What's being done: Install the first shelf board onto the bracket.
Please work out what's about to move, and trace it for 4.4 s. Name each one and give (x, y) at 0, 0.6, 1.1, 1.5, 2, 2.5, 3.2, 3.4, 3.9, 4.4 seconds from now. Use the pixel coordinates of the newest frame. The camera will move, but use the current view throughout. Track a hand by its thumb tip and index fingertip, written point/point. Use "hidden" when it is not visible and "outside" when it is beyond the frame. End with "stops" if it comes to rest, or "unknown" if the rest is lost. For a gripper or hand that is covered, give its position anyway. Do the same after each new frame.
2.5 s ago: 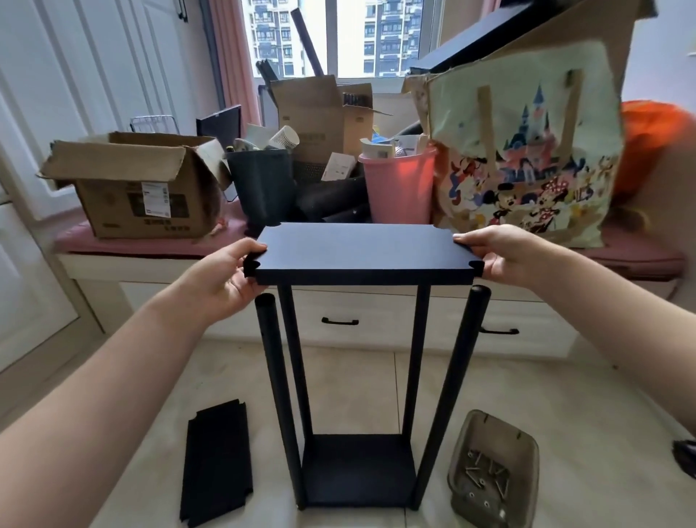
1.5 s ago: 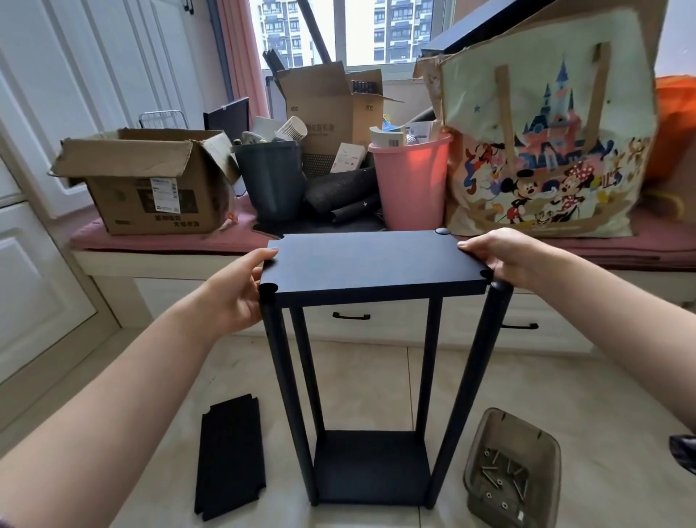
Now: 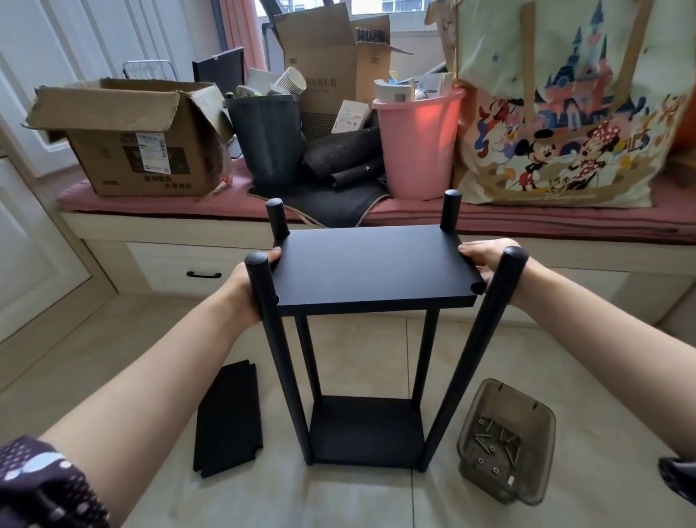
black notched shelf board: (372, 269) (371, 302) (370, 324) (369, 336) (369, 346) (369, 348) (369, 349) (368, 349) (369, 359) (370, 359)
left hand: (280, 250)/(291, 264) (286, 282)/(295, 295) (291, 304)/(301, 315) (293, 317)/(303, 330) (295, 327)/(303, 341) (295, 331)/(301, 343) (294, 332)/(297, 347) (295, 332)/(299, 345) (297, 342)/(301, 353) (295, 343)/(302, 353)
right hand: (456, 251)/(452, 255) (450, 286)/(445, 285) (445, 311)/(443, 306) (442, 325)/(439, 319) (439, 336)/(437, 329) (439, 335)/(436, 327) (439, 333)/(436, 327) (438, 334)/(435, 328) (437, 342)/(434, 335) (438, 342)/(436, 336)

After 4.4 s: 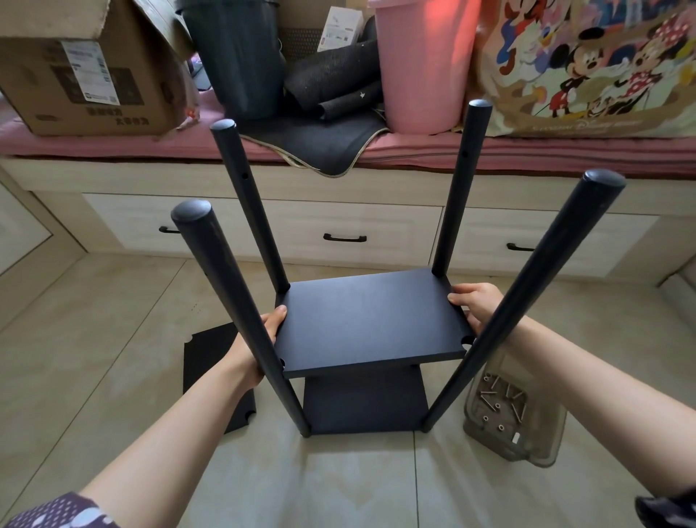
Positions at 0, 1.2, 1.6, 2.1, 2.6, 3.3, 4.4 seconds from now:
black notched shelf board: (370, 321) (349, 319) (332, 332) (337, 318) (347, 314) (356, 298) (338, 320)
black four-post rack frame: (368, 344) (340, 348) (333, 361) (333, 347) (343, 338) (359, 319) (345, 344)
left hand: (282, 306)/(290, 318) (284, 347)/(302, 344) (286, 359)/(303, 352) (323, 373)/(330, 365) (291, 320)/(301, 348) (357, 337)/(358, 341) (374, 340)/(383, 331)
right hand: (448, 300)/(445, 293) (326, 400)/(351, 346) (306, 415)/(359, 347) (363, 382)/(357, 355) (381, 375)/(372, 344) (445, 319)/(453, 317) (402, 370)/(392, 365)

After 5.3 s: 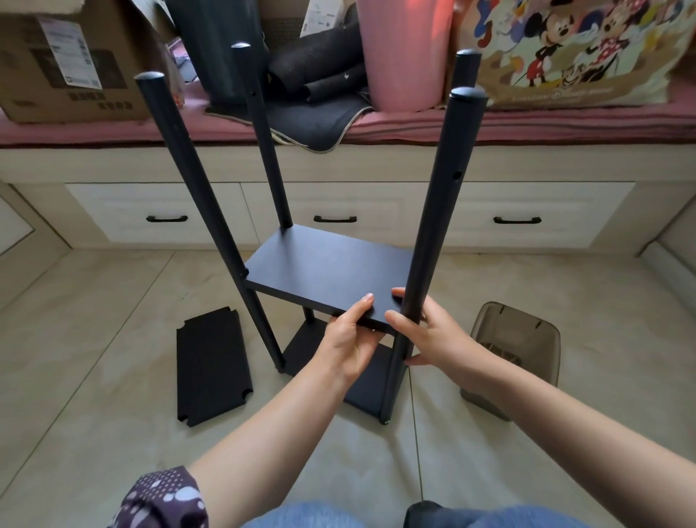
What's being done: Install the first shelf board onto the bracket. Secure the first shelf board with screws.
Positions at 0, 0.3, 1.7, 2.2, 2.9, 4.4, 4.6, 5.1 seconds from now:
black notched shelf board: (332, 272) (336, 277) (346, 271) (352, 272) (353, 272) (337, 271) stops
translucent brown plastic bin: (513, 355) (513, 355) (516, 354) (499, 383) (485, 410) stops
left hand: (372, 298)/(379, 293) (290, 272)/(298, 269) (407, 303)/(417, 299) (410, 307)/(428, 302) (403, 299)/(408, 307) (380, 290)/(387, 284) stops
right hand: (385, 309)/(388, 287) (387, 315)/(390, 286) (465, 385)/(467, 369) (472, 424)/(458, 425) (454, 415)/(452, 414) (445, 345)/(443, 334) (438, 347)/(439, 334) (433, 348)/(437, 332)

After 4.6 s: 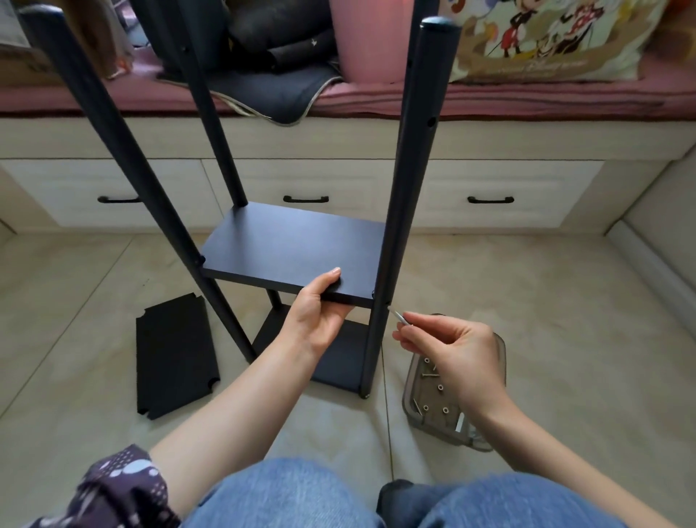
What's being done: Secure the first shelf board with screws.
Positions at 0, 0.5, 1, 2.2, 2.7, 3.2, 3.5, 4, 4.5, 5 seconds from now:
silver screw: (398, 316) (396, 314) (395, 317) (391, 308) (390, 307) (391, 305) (387, 304) (388, 305) (386, 302) hidden
right hand: (403, 329)/(404, 315) (398, 330)/(402, 313) (396, 335)/(401, 313) (388, 317)/(390, 302) (387, 317)/(390, 308) (392, 314)/(392, 303) (387, 312)/(390, 302) (386, 315)/(388, 304) (382, 308)/(387, 304) (372, 307)/(381, 269)

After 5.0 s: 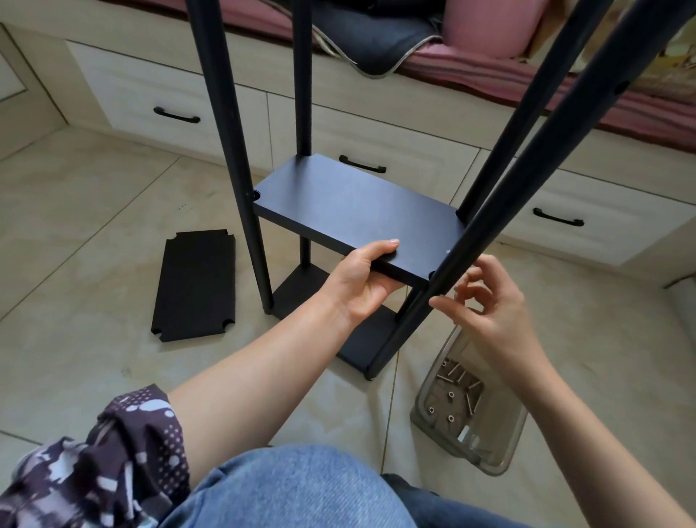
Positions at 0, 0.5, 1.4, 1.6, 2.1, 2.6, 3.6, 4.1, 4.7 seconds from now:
black notched shelf board: (359, 216) (358, 217) (363, 210) (364, 211) (363, 214) (363, 206) (371, 206) (371, 203) (383, 216)
black four-post rack frame: (353, 242) (351, 241) (357, 235) (359, 235) (356, 239) (358, 231) (363, 231) (362, 228) (373, 237)
left hand: (400, 244)/(412, 238) (396, 245)/(406, 238) (400, 242)/(413, 233) (400, 244)/(415, 238) (371, 243)/(330, 222) (437, 301)/(452, 270) (435, 301)/(454, 245) (438, 289)/(449, 234) (441, 303)/(449, 257)
right hand: (430, 299)/(451, 260) (426, 302)/(439, 262) (427, 307)/(459, 238) (425, 308)/(443, 241) (428, 308)/(437, 247) (437, 295)/(437, 243) (442, 243)/(427, 234) (443, 244)/(421, 229) (486, 299)/(465, 300)

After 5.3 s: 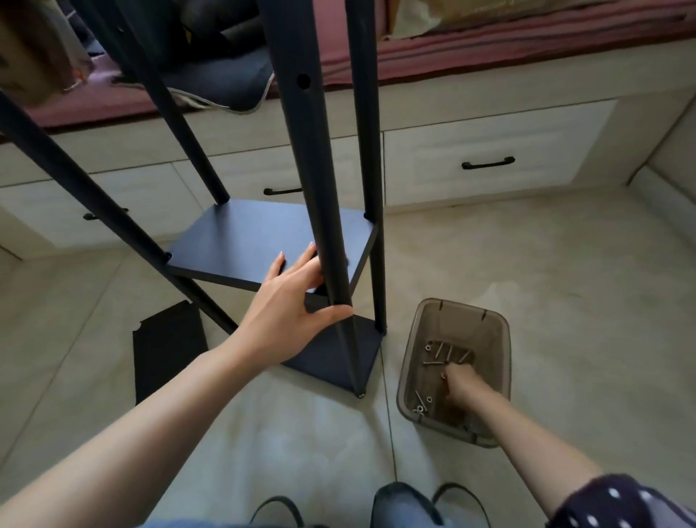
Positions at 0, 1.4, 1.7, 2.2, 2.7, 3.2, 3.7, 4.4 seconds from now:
black notched shelf board: (272, 246) (254, 243) (193, 233) (85, 227) (32, 326) (85, 370) (82, 375) (93, 372)
black four-post rack frame: (288, 261) (268, 257) (216, 248) (93, 275) (42, 350) (100, 374) (102, 377) (99, 383)
left hand: (346, 302)/(346, 246) (341, 294)/(334, 238) (288, 257)/(279, 223) (108, 251)/(98, 219) (31, 333)/(34, 304) (83, 384)/(68, 355) (85, 397)/(73, 366) (93, 407)/(92, 374)
right hand: (448, 388)/(447, 381) (356, 284)/(346, 301) (323, 259)/(315, 276) (187, 226)/(198, 240) (92, 270)/(106, 277) (120, 318)/(137, 317) (111, 317)/(126, 329) (85, 325)/(99, 348)

